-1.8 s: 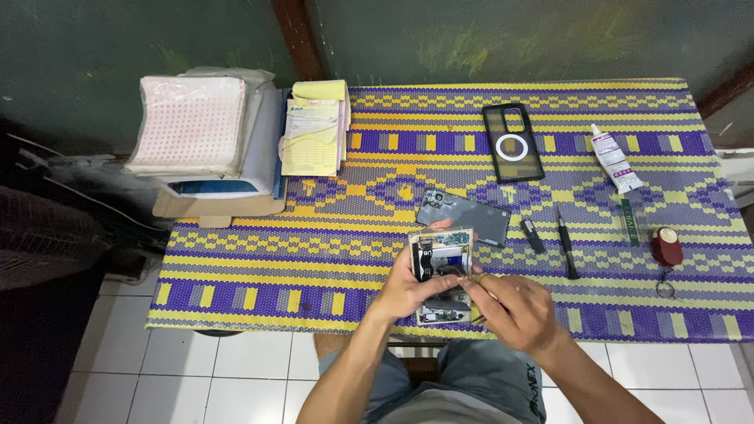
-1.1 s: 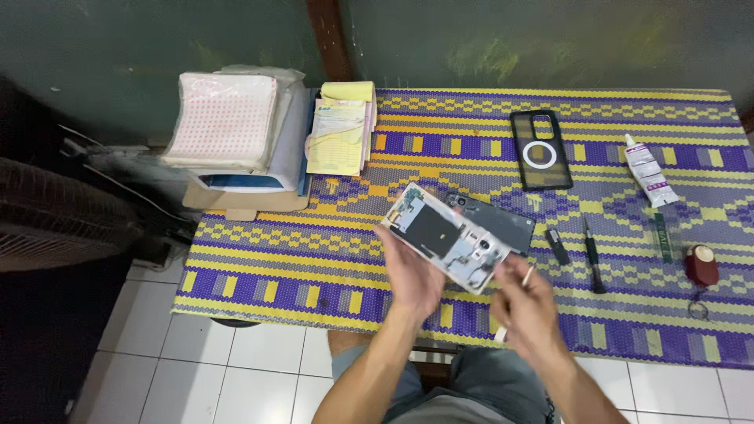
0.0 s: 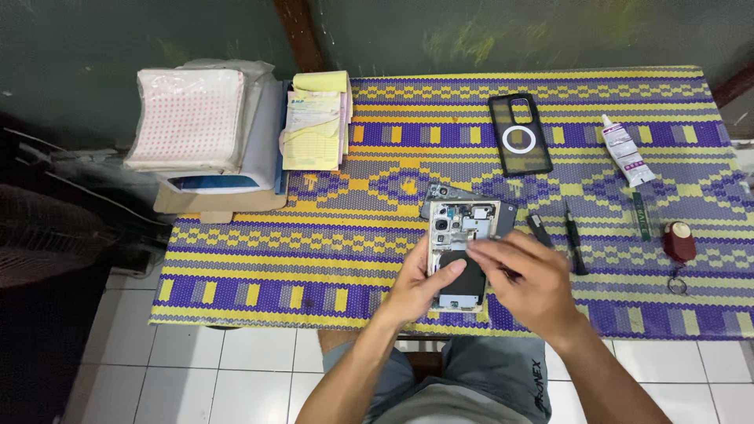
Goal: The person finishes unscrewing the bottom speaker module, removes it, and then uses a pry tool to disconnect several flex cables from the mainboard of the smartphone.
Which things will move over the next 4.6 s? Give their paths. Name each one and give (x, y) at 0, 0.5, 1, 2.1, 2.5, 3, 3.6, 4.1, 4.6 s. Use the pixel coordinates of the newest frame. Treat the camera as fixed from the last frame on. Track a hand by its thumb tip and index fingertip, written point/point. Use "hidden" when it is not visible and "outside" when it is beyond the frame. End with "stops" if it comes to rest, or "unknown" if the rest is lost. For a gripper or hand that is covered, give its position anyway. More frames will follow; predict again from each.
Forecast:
opened smartphone: (461, 256) (460, 261) (455, 265) (459, 269) (464, 272) (466, 271) (458, 275) stops
silver tweezers: (504, 269) (506, 278) (521, 252) (522, 260) (523, 260) (516, 262) (553, 257) (552, 260) (538, 260)
left hand: (461, 262)/(460, 228) (445, 242)/(457, 226) (447, 248)/(450, 235) (459, 262)/(454, 230) (465, 267)/(464, 233) (467, 277)/(467, 240) (455, 271)/(455, 236) (455, 276)/(455, 239) (462, 274)/(459, 246)
right hand: (473, 252)/(466, 244) (476, 254)/(468, 247) (490, 264)/(501, 231) (493, 257)/(495, 241) (487, 250)/(479, 243) (484, 251)/(477, 247) (515, 247)/(510, 235) (503, 254)/(504, 242) (507, 254)/(519, 212)

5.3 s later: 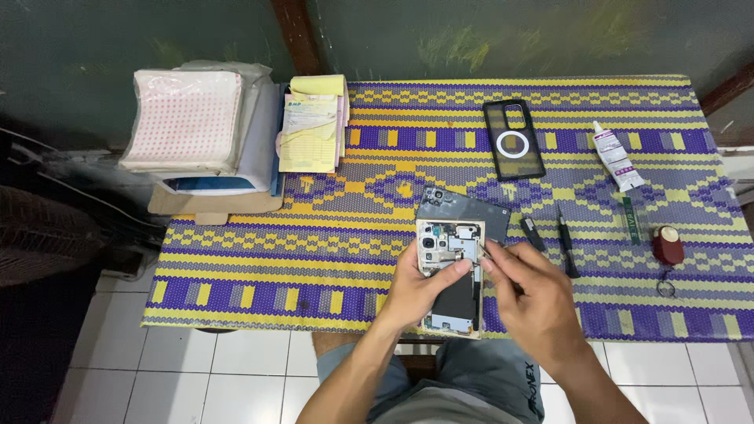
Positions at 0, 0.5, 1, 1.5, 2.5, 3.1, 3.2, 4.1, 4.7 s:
silver tweezers: (492, 259) (494, 260) (494, 260) (495, 263) (501, 273) (521, 292) (534, 299) (525, 300) (529, 286)
left hand: (464, 264)/(456, 241) (469, 268)/(462, 252) (470, 269)/(464, 252) (469, 270)/(465, 252) (473, 279)/(471, 251) (466, 284)/(466, 273) (467, 283)/(466, 274) (467, 277)/(470, 270) (479, 288)/(476, 260)
right hand: (488, 266)/(486, 239) (492, 265)/(488, 239) (491, 270)/(492, 241) (490, 270)/(491, 245) (491, 271)/(496, 254) (501, 276)/(500, 260) (501, 274)/(496, 258) (503, 278)/(482, 254) (488, 274)/(486, 267)

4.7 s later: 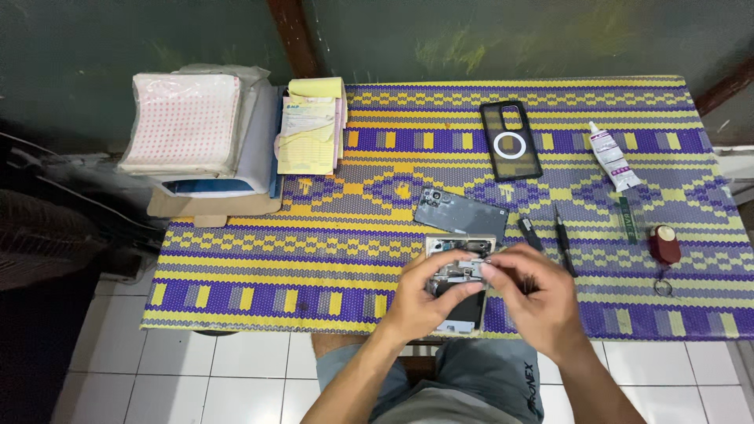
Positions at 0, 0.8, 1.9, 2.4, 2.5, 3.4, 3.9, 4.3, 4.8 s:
opened smartphone: (458, 284) (462, 282) (464, 280) (463, 281) (463, 280) (462, 275) (463, 283) (447, 270) (455, 280)
silver tweezers: (525, 284) (519, 281) (520, 266) (520, 267) (520, 268) (505, 292) (523, 283) (526, 269) (530, 254)
left hand: (476, 286)/(473, 258) (474, 285)/(478, 251) (474, 284)/(473, 254) (479, 284)/(476, 254) (478, 285)/(475, 254) (474, 284)/(473, 255) (455, 265)/(458, 249) (473, 262)/(463, 240) (444, 236)/(470, 253)
right hand: (486, 272)/(483, 265) (485, 276)/(485, 277) (481, 255)/(492, 271) (480, 256)/(490, 268) (477, 259)/(486, 271) (475, 274)/(465, 271) (485, 269)/(481, 266) (493, 296)/(484, 257) (495, 242)/(505, 244)

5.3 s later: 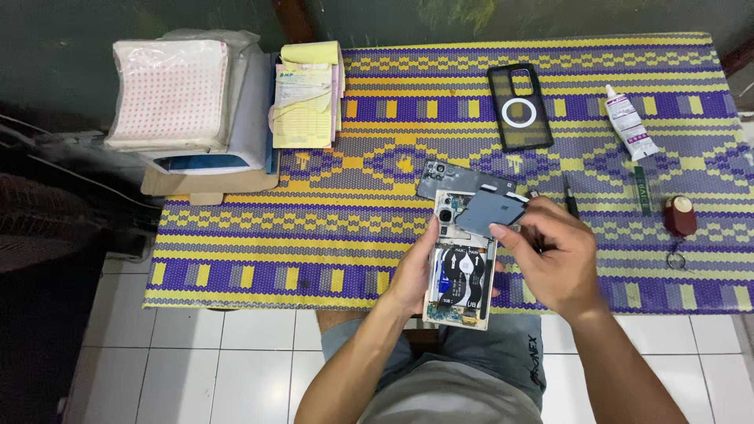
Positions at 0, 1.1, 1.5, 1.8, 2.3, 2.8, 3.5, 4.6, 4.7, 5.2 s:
opened smartphone: (463, 259) (462, 257) (460, 255) (458, 250) (458, 249) (458, 247) (465, 244) stops
silver tweezers: (538, 241) hidden hidden hidden (521, 249) (524, 251) (514, 259) hidden hidden hidden
left hand: (445, 221)/(478, 228) (407, 216)/(481, 223) (415, 218)/(484, 230) (444, 230)/(460, 221) (477, 264)/(470, 230) (473, 263)/(471, 232) (471, 263)/(477, 212) (476, 269)/(482, 220) (476, 271)/(479, 218) (480, 269)/(480, 242)
right hand: (499, 221)/(513, 242) (494, 248)/(496, 249) (488, 248)/(490, 238) (492, 260)/(475, 244) (491, 242)/(498, 219) (484, 247)/(495, 233) (468, 266)/(472, 254) (467, 266)/(483, 277) (467, 265)/(485, 276) (470, 264)/(500, 282)

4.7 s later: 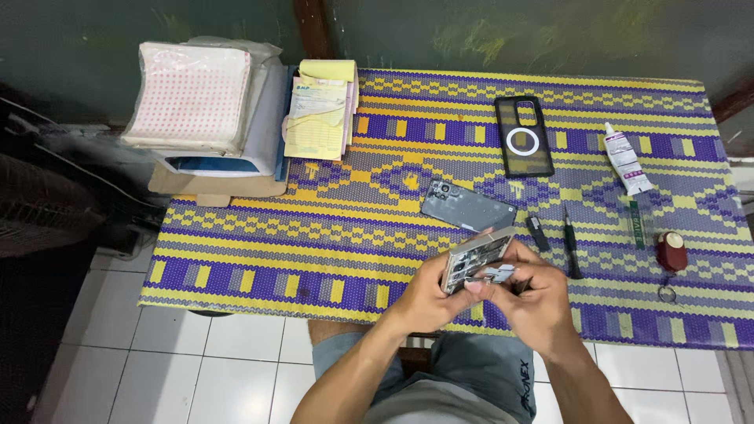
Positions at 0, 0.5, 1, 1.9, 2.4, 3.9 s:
opened smartphone: (474, 263) (473, 265) (480, 277) (455, 262) (459, 267) (449, 271)
black precision screwdriver: (570, 243) (570, 243) (570, 243) (570, 243) (594, 226) (493, 280)
left hand: (482, 288)/(487, 237) (484, 287)/(485, 260) (498, 295)/(501, 261) (463, 253)/(464, 243) (469, 258)/(470, 243) (465, 275)/(448, 203)
right hand: (472, 282)/(489, 294) (475, 281)/(504, 301) (484, 271)/(521, 260) (625, 236)/(623, 247) (592, 228)/(597, 224) (483, 286)/(472, 266)

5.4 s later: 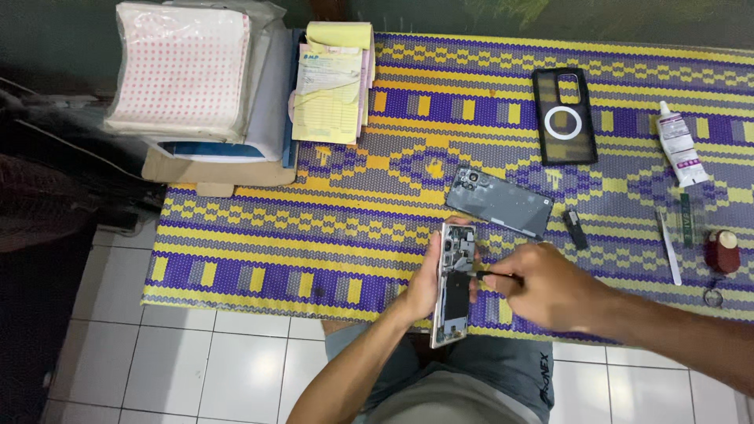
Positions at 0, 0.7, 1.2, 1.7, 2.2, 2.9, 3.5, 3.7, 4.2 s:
opened smartphone: (455, 283) (455, 285) (454, 277) (459, 287) (474, 299) (488, 300) (487, 293) (487, 291) (486, 298)
black precision screwdriver: (500, 277) (482, 280) (484, 267) (628, 224) (639, 224) (629, 242) (618, 263) stops
left hand: (438, 234)/(468, 224) (438, 237)/(469, 228) (429, 223)/(467, 212) (468, 284)/(475, 222) (489, 292)/(489, 225) (490, 265)/(505, 229) (466, 262)/(495, 228) (478, 261)/(497, 229) (483, 292)/(507, 236)
right hand: (497, 276)/(499, 299) (505, 294)/(485, 267) (514, 274)/(493, 261) (629, 220)/(612, 257) (633, 203)/(621, 202) (576, 243)/(571, 233) (509, 300)/(511, 291) (506, 301)/(510, 294) (505, 304)/(505, 305)

